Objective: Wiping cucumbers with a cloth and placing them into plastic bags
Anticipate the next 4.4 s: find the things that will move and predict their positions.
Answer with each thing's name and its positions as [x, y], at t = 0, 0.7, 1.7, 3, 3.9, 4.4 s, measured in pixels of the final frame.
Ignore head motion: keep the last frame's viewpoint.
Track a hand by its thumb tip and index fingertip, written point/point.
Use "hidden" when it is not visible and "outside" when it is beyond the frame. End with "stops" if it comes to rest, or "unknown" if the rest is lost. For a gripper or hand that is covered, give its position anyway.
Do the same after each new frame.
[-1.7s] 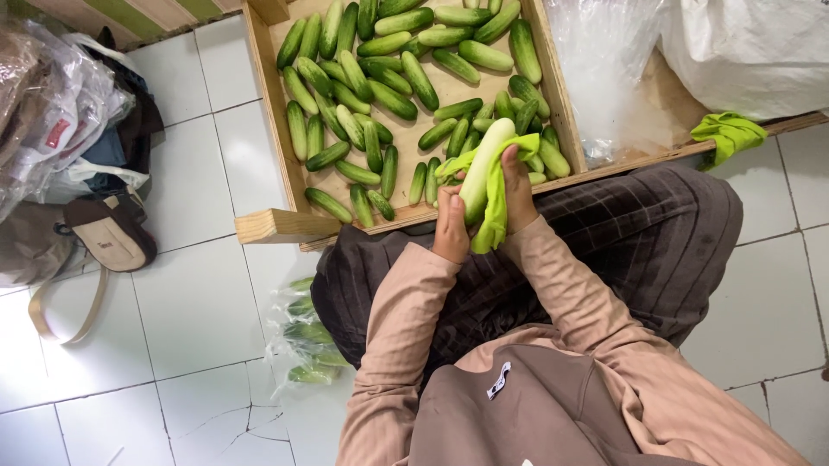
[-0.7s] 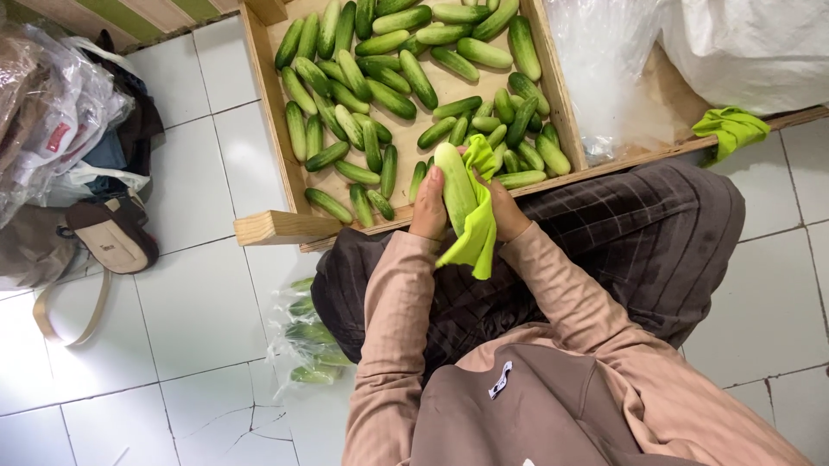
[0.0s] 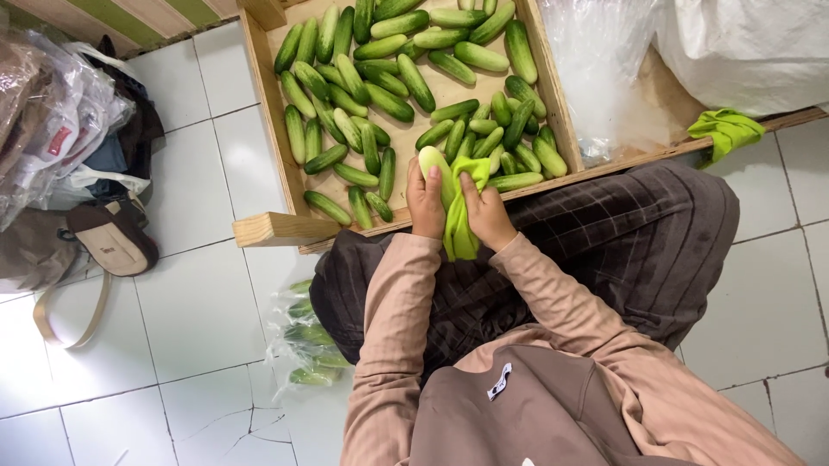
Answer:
lime green cloth: [462, 207] [469, 207] [464, 220] [480, 190] [486, 186] [455, 179]
left hand: [432, 168]/[440, 155] [440, 175]/[461, 150] [409, 165]/[415, 143] [424, 176]/[403, 149] [387, 184]/[408, 144] [408, 184]/[398, 148]
right hand: [463, 170]/[453, 197] [452, 180]/[440, 176] [453, 193]/[441, 191] [474, 192]/[467, 189] [529, 209]/[510, 188] [434, 210]/[443, 216]

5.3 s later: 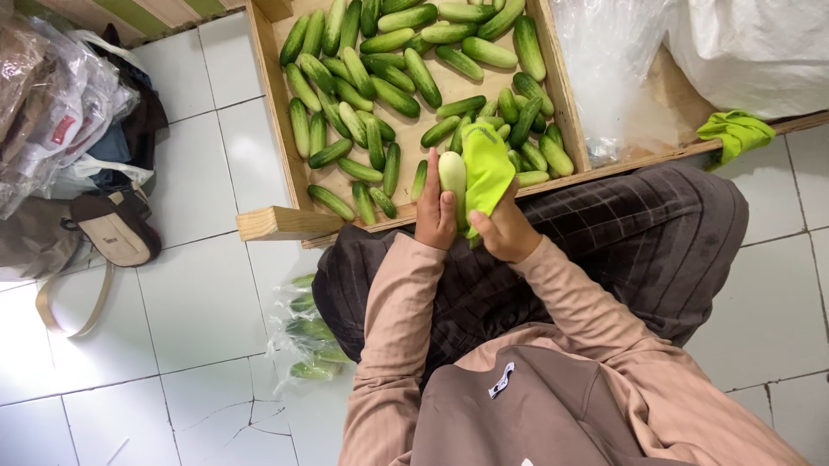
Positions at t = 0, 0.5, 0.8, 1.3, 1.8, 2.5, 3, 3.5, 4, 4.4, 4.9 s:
pale green cucumber: [452, 181] [452, 178] [460, 181] [473, 205] [467, 192] [447, 164] [471, 183] [467, 188] [488, 180] [509, 179] [502, 142]
lime green cloth: [486, 172] [486, 181] [484, 181] [487, 165] [496, 166] [502, 156] [494, 162] [466, 212] [504, 166] [531, 152] [477, 158]
left hand: [447, 195]/[432, 152] [459, 190]/[435, 164] [463, 194]/[446, 170] [458, 187]/[468, 170] [434, 178]/[451, 186] [417, 174]/[432, 176] [439, 178]/[453, 183] [461, 184]/[472, 185] [454, 194]/[466, 181] [475, 189]/[492, 181] [481, 197]/[460, 172]
right hand: [457, 211]/[489, 166] [491, 235]/[459, 198] [486, 183]/[474, 169] [473, 175]/[479, 162] [524, 140]/[510, 170] [528, 154]/[519, 132] [478, 209]/[480, 168] [460, 200]/[456, 178] [485, 163]/[502, 143] [542, 138]/[547, 131] [460, 170]/[478, 139]

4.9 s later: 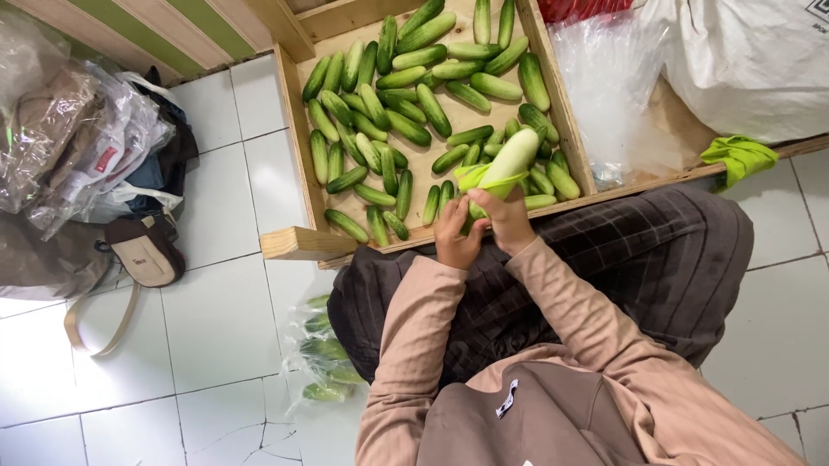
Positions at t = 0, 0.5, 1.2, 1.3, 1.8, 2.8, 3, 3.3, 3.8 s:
pale green cucumber: [506, 167] [485, 180] [457, 196] [454, 194] [446, 192] [465, 196] [466, 199] [450, 191] [476, 203]
lime green cloth: [483, 183] [482, 213] [475, 244] [474, 242] [475, 231] [481, 233] [480, 235] [481, 231] [508, 168]
left hand: [488, 218]/[467, 195] [449, 191]/[462, 179] [454, 201]/[456, 181] [452, 200]/[451, 186] [458, 198]/[436, 195] [487, 212]/[456, 190] [486, 214]/[456, 191] [468, 200]/[436, 183] [492, 210]/[472, 187]
right hand: [467, 193]/[484, 165] [467, 213]/[464, 201] [461, 217]/[453, 218] [454, 237]/[459, 233] [449, 234]/[458, 213] [458, 222]/[463, 210] [461, 219]/[464, 212] [459, 218]/[459, 210] [498, 194]/[477, 206]

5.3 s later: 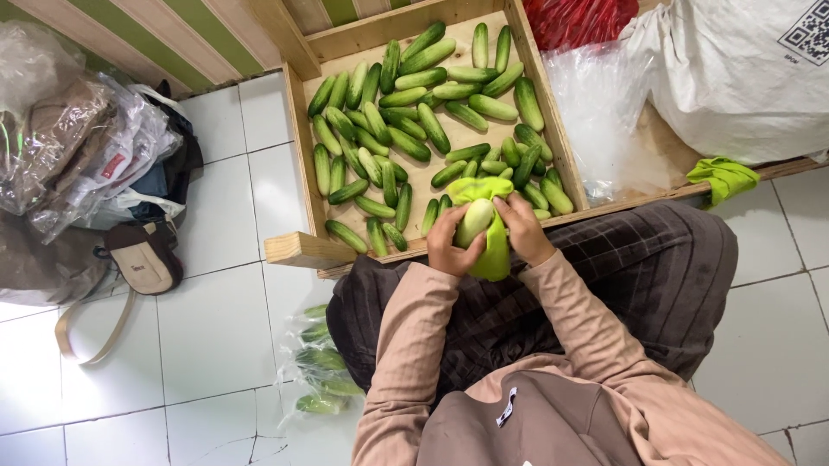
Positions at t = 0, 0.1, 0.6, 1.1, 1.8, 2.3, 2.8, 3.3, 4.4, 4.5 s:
pale green cucumber: [474, 221] [471, 218] [462, 213] [471, 216] [462, 219] [467, 237] [483, 214] [479, 202] [449, 209] [445, 213]
lime green cloth: [490, 228] [491, 220] [488, 196] [486, 192] [475, 205] [479, 206] [502, 193] [484, 206] [475, 251] [473, 255]
left hand: [487, 229]/[470, 203] [484, 224]/[464, 200] [473, 218]/[454, 195] [480, 224]/[465, 196] [464, 221]/[465, 210] [452, 220]/[486, 224] [489, 228]/[477, 214] [465, 217]/[474, 224] [447, 205]/[448, 200] [446, 208]/[442, 201]
right hand: [500, 192]/[482, 193] [492, 200]/[481, 191] [489, 212]/[478, 207] [467, 199]/[476, 180] [488, 199]/[478, 172] [484, 202]/[471, 192] [508, 185]/[506, 169] [497, 192]/[476, 180] [461, 226]/[467, 247] [465, 223]/[465, 248]

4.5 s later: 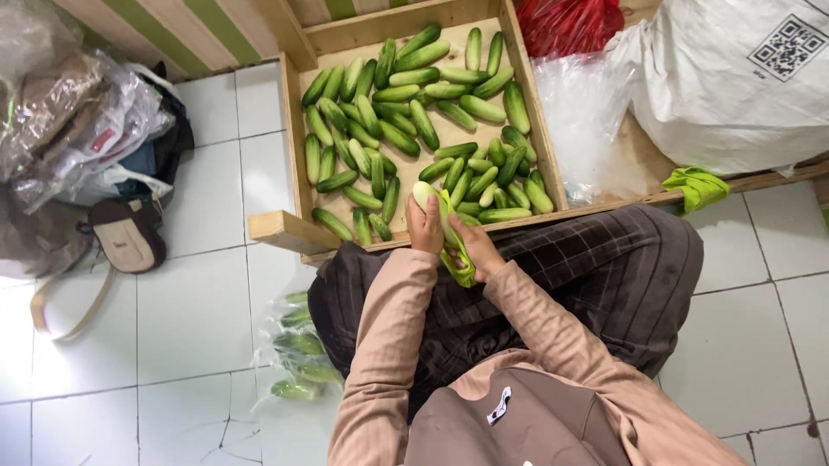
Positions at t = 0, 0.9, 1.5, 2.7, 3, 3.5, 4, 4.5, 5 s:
pale green cucumber: [429, 203] [444, 203] [419, 223] [412, 212] [410, 209] [529, 175] [582, 141] [573, 146] [612, 140]
lime green cloth: [455, 246] [464, 250] [419, 158] [294, 230] stops
left hand: [430, 198]/[428, 192] [460, 200]/[434, 187] [406, 199]/[407, 204] [362, 233]/[355, 226] [419, 206]/[408, 196] [491, 187]/[492, 186] [527, 206]/[527, 201] [538, 188]/[540, 177] [562, 160]/[560, 153]
right hand: [447, 213]/[447, 238] [457, 216]/[455, 224] [417, 165]/[406, 157] [293, 232]/[280, 204] [420, 212]/[415, 195] [513, 197]/[529, 186] [575, 159]/[592, 151] [569, 163]/[581, 158] [592, 156]/[611, 154]

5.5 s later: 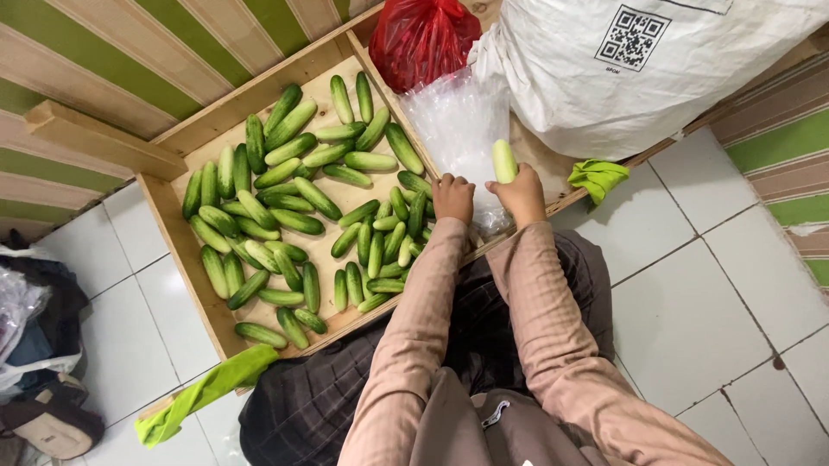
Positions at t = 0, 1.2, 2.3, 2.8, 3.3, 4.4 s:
pale green cucumber: [505, 164] [418, 263] [334, 352] [315, 332] [327, 366] [337, 358]
clear plastic bag: [464, 162] [368, 296] [348, 324] [359, 346] [336, 369] [332, 360]
left hand: [473, 190]/[471, 191] [371, 311]/[346, 277] [368, 328]/[351, 323] [344, 328]/[334, 297] [297, 329]/[315, 307] [319, 339]/[293, 305]
right hand: [486, 188]/[508, 173] [390, 293]/[402, 260] [346, 367]/[318, 335] [322, 356]/[300, 311] [300, 346]/[299, 345] [309, 359]/[297, 343]

